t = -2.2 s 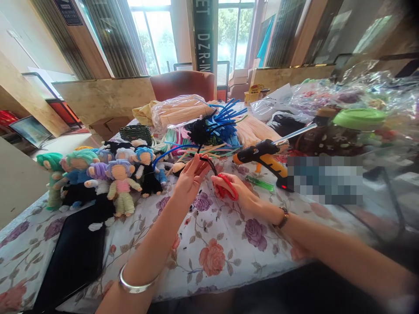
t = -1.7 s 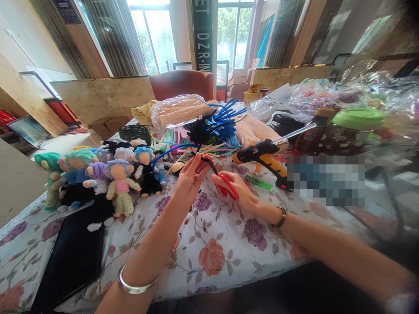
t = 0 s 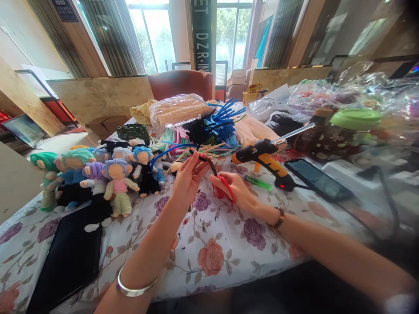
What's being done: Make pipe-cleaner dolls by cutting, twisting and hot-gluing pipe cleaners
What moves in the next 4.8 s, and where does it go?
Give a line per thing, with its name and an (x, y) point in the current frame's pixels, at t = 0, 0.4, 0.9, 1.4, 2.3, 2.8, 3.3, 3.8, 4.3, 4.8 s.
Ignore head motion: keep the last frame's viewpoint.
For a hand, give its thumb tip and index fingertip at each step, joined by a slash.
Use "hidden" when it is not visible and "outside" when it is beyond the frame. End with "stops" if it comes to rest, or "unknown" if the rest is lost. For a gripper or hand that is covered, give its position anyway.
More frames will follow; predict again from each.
right hand: (209, 177)/(220, 190) (209, 179)/(221, 189) (209, 178)/(222, 188) (209, 179)/(220, 188) (209, 178)/(221, 187) (213, 174)/(220, 191) (213, 175)/(220, 197) (213, 176)/(219, 195) (222, 167)/(221, 195) (213, 174)/(219, 194)

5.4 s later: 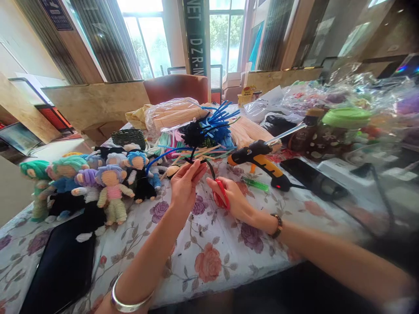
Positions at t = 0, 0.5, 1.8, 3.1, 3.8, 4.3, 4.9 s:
left hand: (200, 162)/(197, 163) (201, 163)/(197, 165) (198, 164)/(196, 167) (195, 163)/(193, 166) (189, 160)/(188, 162) stops
right hand: (208, 181)/(216, 193) (207, 180)/(217, 195) (207, 177)/(210, 193) (213, 189)/(217, 197) (205, 179)/(211, 192) (206, 181)/(219, 193) (207, 182)/(222, 194)

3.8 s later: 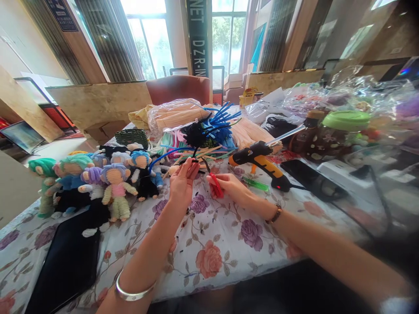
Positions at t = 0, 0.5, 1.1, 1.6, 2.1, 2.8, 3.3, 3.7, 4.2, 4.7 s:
right hand: (207, 178)/(213, 191) (208, 180)/(220, 192) (209, 181)/(223, 192) (207, 181)/(222, 192) (206, 183)/(221, 192) (205, 181)/(215, 194) (203, 183)/(215, 196) (204, 181)/(215, 194) (204, 181)/(218, 190) (204, 181)/(219, 190)

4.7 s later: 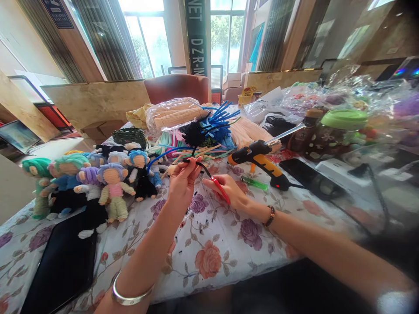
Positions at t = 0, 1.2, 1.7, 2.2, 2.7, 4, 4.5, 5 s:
left hand: (196, 160)/(188, 165) (193, 157)/(186, 163) (193, 158)/(185, 165) (192, 158)/(185, 165) (193, 159)/(185, 165) (193, 155)/(187, 157) stops

